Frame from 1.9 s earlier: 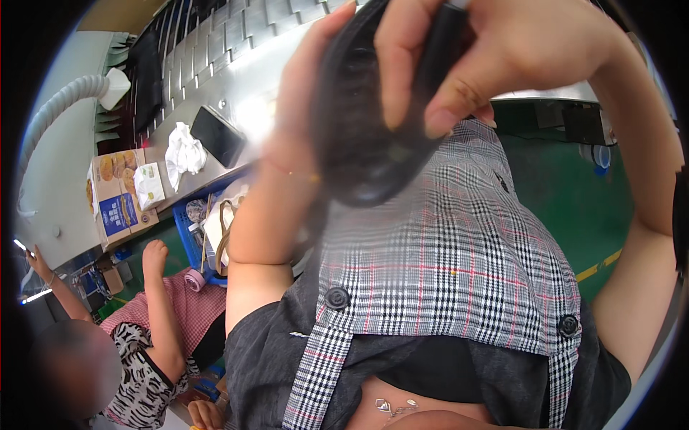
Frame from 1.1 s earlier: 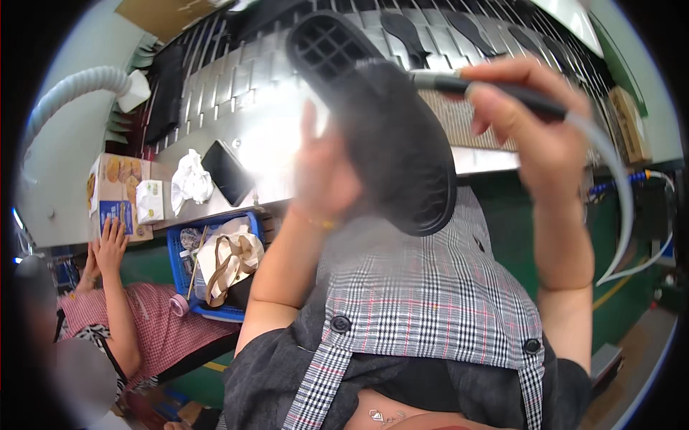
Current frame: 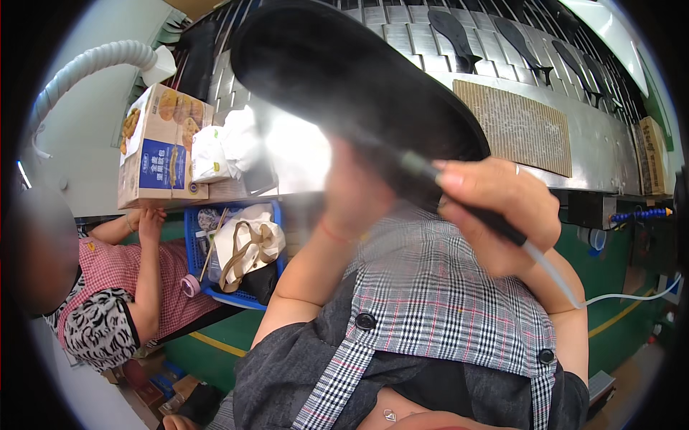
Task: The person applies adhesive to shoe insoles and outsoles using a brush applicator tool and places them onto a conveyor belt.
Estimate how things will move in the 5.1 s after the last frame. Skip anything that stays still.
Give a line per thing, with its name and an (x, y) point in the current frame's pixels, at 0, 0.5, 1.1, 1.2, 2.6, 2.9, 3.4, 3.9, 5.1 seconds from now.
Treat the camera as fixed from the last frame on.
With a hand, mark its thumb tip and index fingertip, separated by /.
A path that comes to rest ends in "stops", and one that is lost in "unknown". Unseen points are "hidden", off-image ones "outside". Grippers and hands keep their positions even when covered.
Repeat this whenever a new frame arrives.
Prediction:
black rubber shoe outsole: (361, 99) (377, 92) (385, 98) (394, 103) (453, 174) (457, 176) (450, 164) (429, 147) (400, 118)
black glue brush applicator with tube: (447, 188) (483, 198) (492, 195) (501, 193) (513, 222) (522, 196) (544, 138) (501, 115) (466, 212)
left hand: (338, 127)/(380, 105) (322, 108)/(356, 68) (312, 90)/(356, 45) (340, 90)/(375, 53) (399, 117)/(467, 134) (428, 117)/(484, 147) (462, 207)/(481, 146) (379, 117)/(458, 129) (332, 88)/(419, 78)
right hand: (457, 206)/(460, 185) (488, 213)/(496, 191) (507, 212)/(506, 186) (511, 211)/(508, 186) (535, 224)/(516, 201) (544, 227)/(525, 200) (600, 156)/(569, 126) (517, 122)/(511, 107) (480, 224)/(480, 200)

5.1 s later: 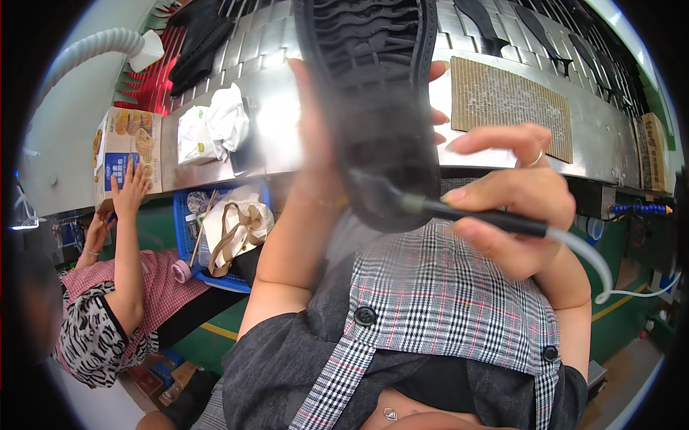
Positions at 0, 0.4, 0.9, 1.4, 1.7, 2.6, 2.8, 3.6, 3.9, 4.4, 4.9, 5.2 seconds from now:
black rubber shoe outsole: (377, 91) (375, 93) (431, 124) (439, 166) (415, 102) (408, 50) (404, 45) (361, 71) (335, 66) (369, 90) (426, 141) (425, 150)
black glue brush applicator with tube: (452, 211) (448, 214) (486, 179) (455, 114) (519, 59) (459, 90) (452, 83) (458, 201) (460, 188) (485, 192) (510, 213) (517, 200)
left hand: (292, 63)/(402, 44) (283, 52)/(405, 25) (372, 37)/(453, 56) (448, 94)/(456, 117) (345, 69)/(447, 81) (345, 87)/(395, 67) (362, 89)/(396, 73) (267, 78)/(401, 44) (237, 78)/(358, 10) (242, 45)/outside (391, 26)/(445, 60) (419, 41)/(457, 97)
right hand: (468, 226)/(470, 197) (462, 234)/(461, 202) (494, 199)/(482, 183) (535, 100)/(527, 96) (536, 67)/(519, 45) (448, 128)/(469, 79) (442, 118)/(466, 65) (467, 219)/(471, 188) (469, 233)/(471, 204) (514, 234)/(505, 193) (545, 245)/(529, 215) (554, 238)/(536, 200)

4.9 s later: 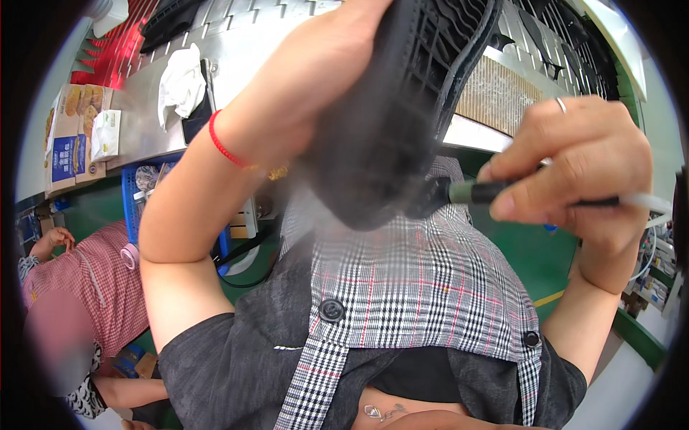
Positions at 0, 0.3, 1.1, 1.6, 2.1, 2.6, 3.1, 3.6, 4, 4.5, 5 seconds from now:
black rubber shoe outsole: (401, 102) (399, 113) (383, 80) outside stops
black rubber shoe outsole: (170, 24) (170, 24) (170, 24) (170, 24) (185, 12) (97, 23) (500, 251) (526, 247) (482, 240) (487, 391) (491, 364)
black glue brush applicator with tube: (506, 193) (515, 179) (574, 111) (563, 141) (550, 151) (604, 173) (626, 178) (589, 170) (501, 229) (454, 268) (471, 260)
left hand: outside/(429, 17) outside/(439, 57) (327, 2)/(404, 41) outside (187, 29)/(167, 15) unknown
right hand: (545, 233)/(527, 197) (555, 226)/(537, 182) (606, 154)/(595, 115) (584, 168)/(575, 144) (574, 173)/(565, 154) (629, 208)/(615, 175) (635, 208)/(627, 167) (569, 183)/(606, 171) (486, 244)/(517, 227) (460, 282)/(468, 258) (474, 283)/(471, 249)

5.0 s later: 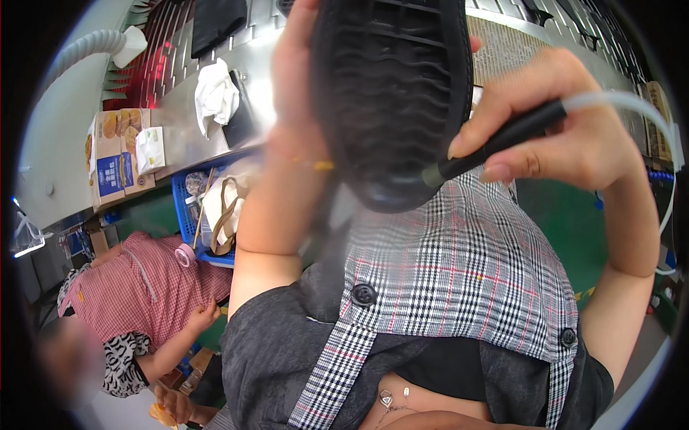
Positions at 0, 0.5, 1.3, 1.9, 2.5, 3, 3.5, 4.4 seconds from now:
black rubber shoe outsole: (393, 81) (431, 166) outside outside hidden hidden (149, 35) (301, 75)
black glue brush applicator with tube: (474, 156) (438, 117) outside (370, 21) (351, 78) (430, 133) (486, 131) outside
left hand: outside (408, 40)/(452, 55) (296, 24)/outside (238, 19)/outside (180, 40)/outside outside outside (315, 59)/(353, 22)
right hand: (489, 186)/(469, 144) (475, 92)/(456, 95) outside (396, 53)/outside (387, 129)/(358, 82) (470, 158)/(449, 106) (533, 165)/(498, 116) unknown

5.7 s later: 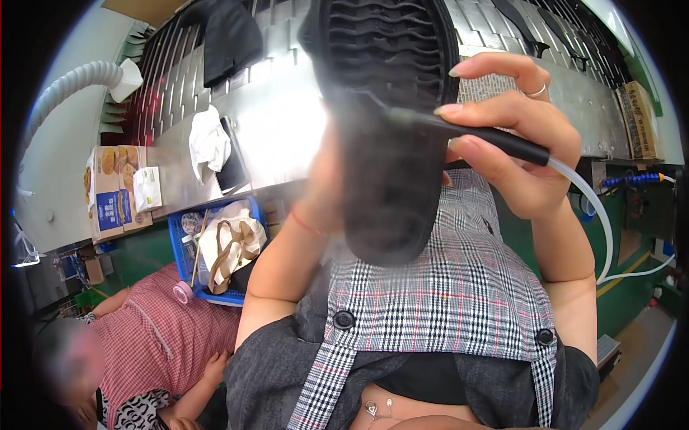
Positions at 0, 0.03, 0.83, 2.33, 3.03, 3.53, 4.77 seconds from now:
black rubber shoe outsole: (388, 124) (387, 124) (335, 112) (297, 61) (232, 79) (191, 98) (287, 131)
black glue brush applicator with tube: (452, 129) (453, 130) (418, 197) (354, 112) (296, 131) (282, 150) (353, 159)
left hand: (347, 103)/(431, 122) (344, 103)/(431, 125) (269, 61)/(377, 51) (248, 113)/(367, 77) (218, 129)/(335, 74) (167, 127)/(287, 40) (303, 26)/(374, 60)
right hand: (464, 142)/(455, 110) (468, 146)/(457, 114) (453, 226)/(439, 178) (391, 132)/(378, 77) (392, 164)/(362, 108) (387, 201)/(356, 169) (494, 212)/(457, 167)

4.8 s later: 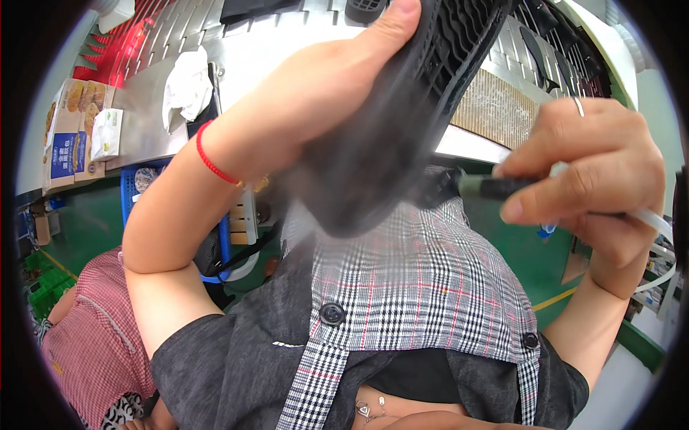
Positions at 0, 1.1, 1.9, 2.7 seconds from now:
black rubber shoe outsole: (401, 113) (314, 19) outside outside
black glue brush applicator with tube: (511, 189) (511, 120) (494, 121) (495, 129)
left hand: outside/(446, 61) outside/(322, 6) (126, 143)/(130, 134) (224, 208)/(220, 190)
right hand: (561, 249)/(533, 204) (530, 149)/(520, 127) (519, 146)/(499, 122) (461, 157)/(449, 142)

